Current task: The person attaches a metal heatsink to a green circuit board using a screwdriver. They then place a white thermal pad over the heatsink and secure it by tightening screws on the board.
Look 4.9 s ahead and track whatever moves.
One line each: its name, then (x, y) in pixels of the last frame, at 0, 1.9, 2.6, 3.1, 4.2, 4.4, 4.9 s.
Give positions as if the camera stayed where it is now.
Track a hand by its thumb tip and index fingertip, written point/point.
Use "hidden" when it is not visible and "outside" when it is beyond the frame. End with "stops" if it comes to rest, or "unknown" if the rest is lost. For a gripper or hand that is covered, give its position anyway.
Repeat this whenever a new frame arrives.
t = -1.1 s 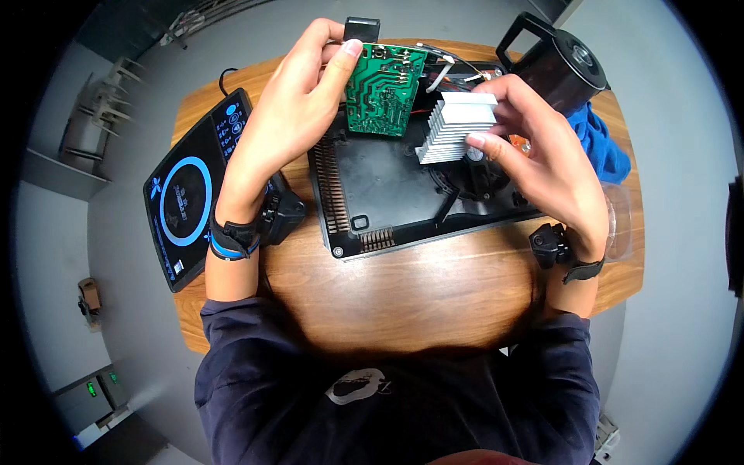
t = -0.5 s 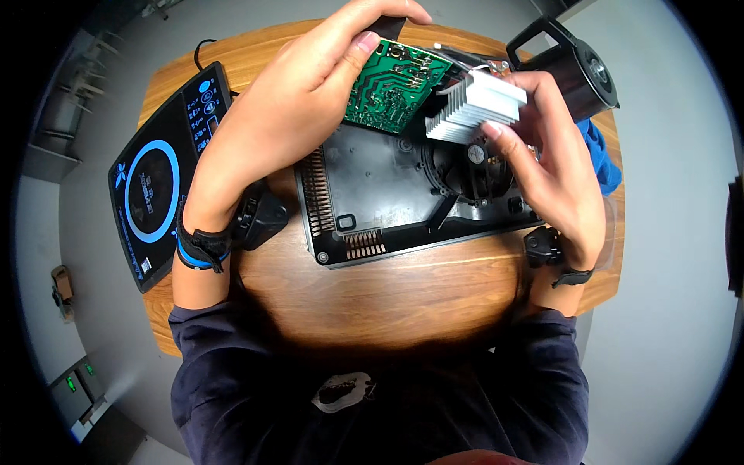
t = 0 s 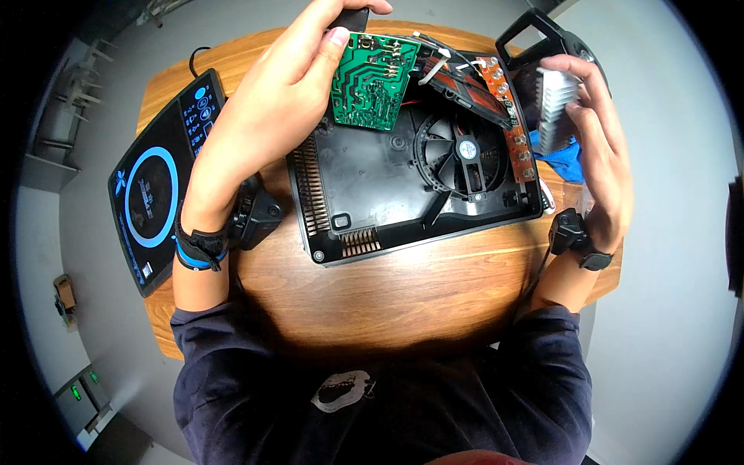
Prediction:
green circuit board: (372, 81) (375, 99) (370, 93) (367, 100) (375, 116) stops
finned silver heatsink: (556, 108) (512, 38) (492, 107) (454, 77) (451, 128) (451, 133) (456, 138)
copper induction coil: (463, 87) (446, 66) (405, 64) stops
left hand: (351, 29)/(382, 7) (365, 61)/(391, 43) (352, 51)/(373, 30) (370, 75)/(387, 40) (375, 123)/(391, 95) (374, 124)/(396, 96) (374, 125)/(406, 98)
right hand: (568, 101)/(547, 69) (476, 37)/(489, 35) (504, 84)/(476, 41) (467, 79)/(457, 22) (491, 145)/(509, 139) (493, 150)/(510, 144) (491, 152)/(513, 143)

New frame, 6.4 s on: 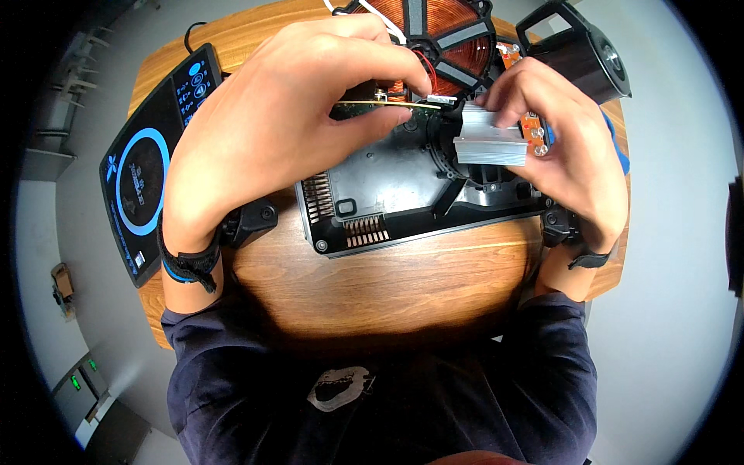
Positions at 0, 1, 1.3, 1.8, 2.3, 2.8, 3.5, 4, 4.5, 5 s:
green circuit board: (389, 103) (392, 161) (391, 162) (386, 159) (384, 160) (381, 161) (383, 161) (382, 160) (374, 141) (376, 89)
finned silver heatsink: (491, 135) (454, 153) (452, 156) (442, 164) (442, 162) (471, 162) (477, 140) (468, 141) (445, 110) (430, 65)
left hand: (388, 114)/(433, 84) (365, 169)/(412, 138) (360, 172)/(406, 138) (359, 170)/(422, 109) (362, 175)/(407, 114) (364, 173)/(398, 109) (363, 175)/(401, 111) (367, 172)/(401, 112) (360, 150)/(396, 89) (386, 93)/(410, 29)
right hand: (510, 142)/(521, 120) (487, 150)/(482, 128) (485, 151)/(479, 132) (465, 152)/(466, 138) (474, 155)/(472, 135) (513, 163)/(515, 140) (499, 172)/(473, 110) (500, 190)/(458, 102) (460, 139)/(451, 106) (469, 97)/(455, 77)

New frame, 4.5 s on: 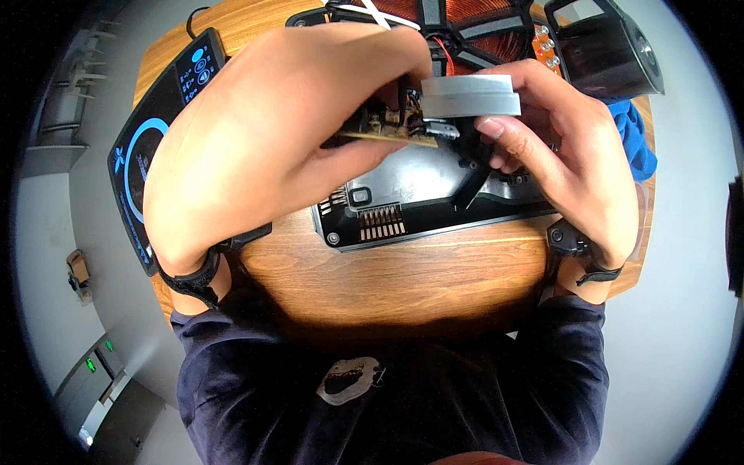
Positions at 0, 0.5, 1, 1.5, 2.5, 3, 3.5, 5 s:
green circuit board: (389, 131) (390, 72) (395, 65) (402, 74) (399, 96) (396, 123) hidden (387, 106)
finned silver heatsink: (470, 96) (453, 45) (470, 37) (450, 32) (429, 44) (390, 197) (417, 121) (440, 29)
left hand: (373, 141)/(414, 72) (402, 78)/(428, 4) (418, 77)/outside (428, 67)/(437, 2) (392, 86)/(423, 35) (339, 174)/(367, 153) (375, 144)/(401, 82) (356, 76)/(363, 13)
right hand: (486, 130)/(476, 92) (497, 83)/(481, 60) (503, 72)/(484, 47) (493, 66)/(478, 46) (479, 88)/(468, 57) (458, 210)/(465, 161) (467, 151)/(448, 92) (482, 82)/(471, 46)

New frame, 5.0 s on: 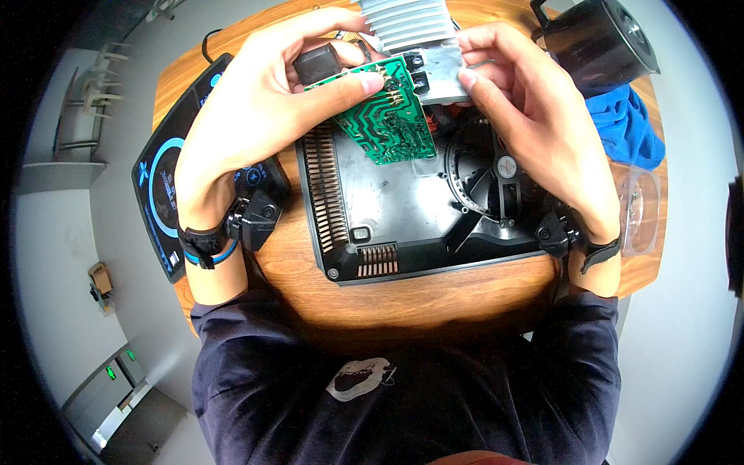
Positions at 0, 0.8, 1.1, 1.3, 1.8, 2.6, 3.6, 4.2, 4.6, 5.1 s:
green circuit board: (381, 113) (382, 111) (382, 111) (382, 111) (383, 113) (386, 115) (366, 120) (369, 122) (369, 120) (360, 115)
finned silver heatsink: (418, 37) (408, 39) (407, 41) (401, 41) (401, 41) (400, 42) (359, 48) (360, 52) (362, 49) (354, 44)
left hand: (350, 89)/(351, 32) (362, 84)/(355, 56) (362, 83)/(353, 55) (362, 85)/(352, 67) (364, 87)/(354, 75) (380, 88)/(367, 74) (340, 74)/(313, 67) (343, 77)/(316, 70) (344, 75)/(318, 69) (334, 71)/(312, 63)
right hand: (462, 81)/(449, 49) (454, 84)/(439, 47) (453, 85)/(438, 51) (449, 89)/(436, 54) (448, 91)/(436, 54) (443, 102)/(433, 42) (640, 216)/(641, 198) (636, 205)/(641, 183) (626, 197)/(629, 190) (638, 194)/(644, 190)

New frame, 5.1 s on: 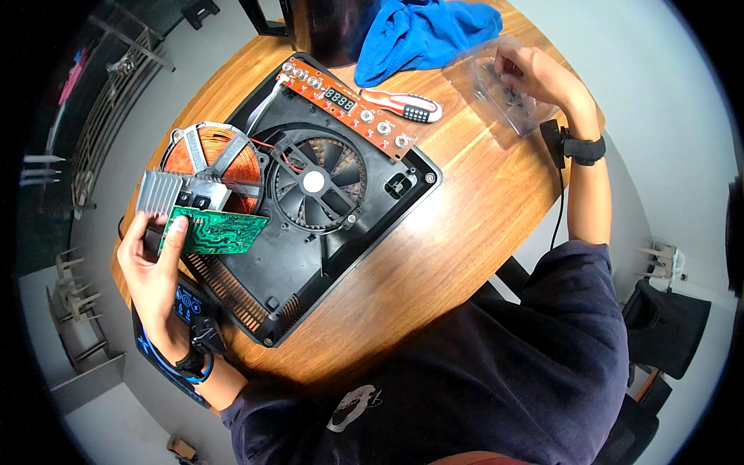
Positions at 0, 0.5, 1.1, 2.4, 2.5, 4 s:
finned silver heatsink: (178, 194) (177, 195) (173, 196) (182, 175) (182, 175) (175, 173)
clear plastic screw tray: (500, 92) (486, 117) (472, 130) stops
left hand: (180, 221)/(168, 225) (177, 221)/(166, 225) (175, 223)/(163, 222) (192, 209)/(186, 209) stops
right hand: (503, 74)/(505, 65) (476, 125)/(481, 108) (504, 120)/(503, 108) (454, 114)/(445, 103) (435, 121)/(426, 110) (199, 192)/(193, 162)

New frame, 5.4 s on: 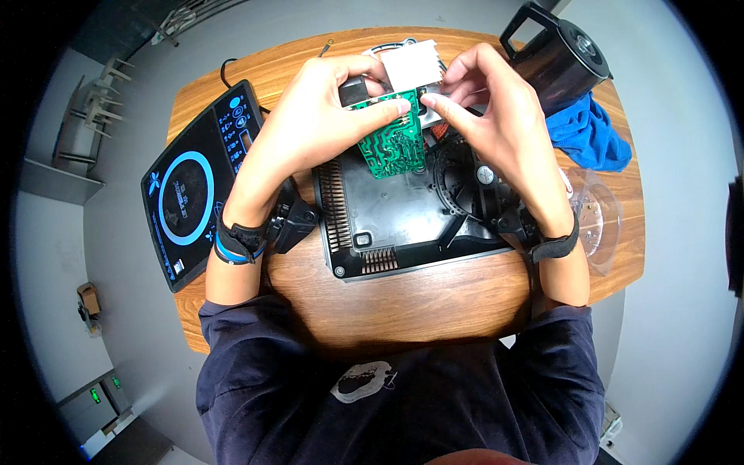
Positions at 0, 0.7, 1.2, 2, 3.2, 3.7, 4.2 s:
red and white screwdriver: (566, 183) hidden hidden hidden (580, 143) (514, 143) (496, 166)
right hand: (432, 99)/(452, 76) (428, 103)/(438, 64) (427, 104)/(437, 63) (466, 100)/(477, 69) (589, 160)/(597, 145) (544, 160)/(554, 145) (539, 181)/(547, 171)

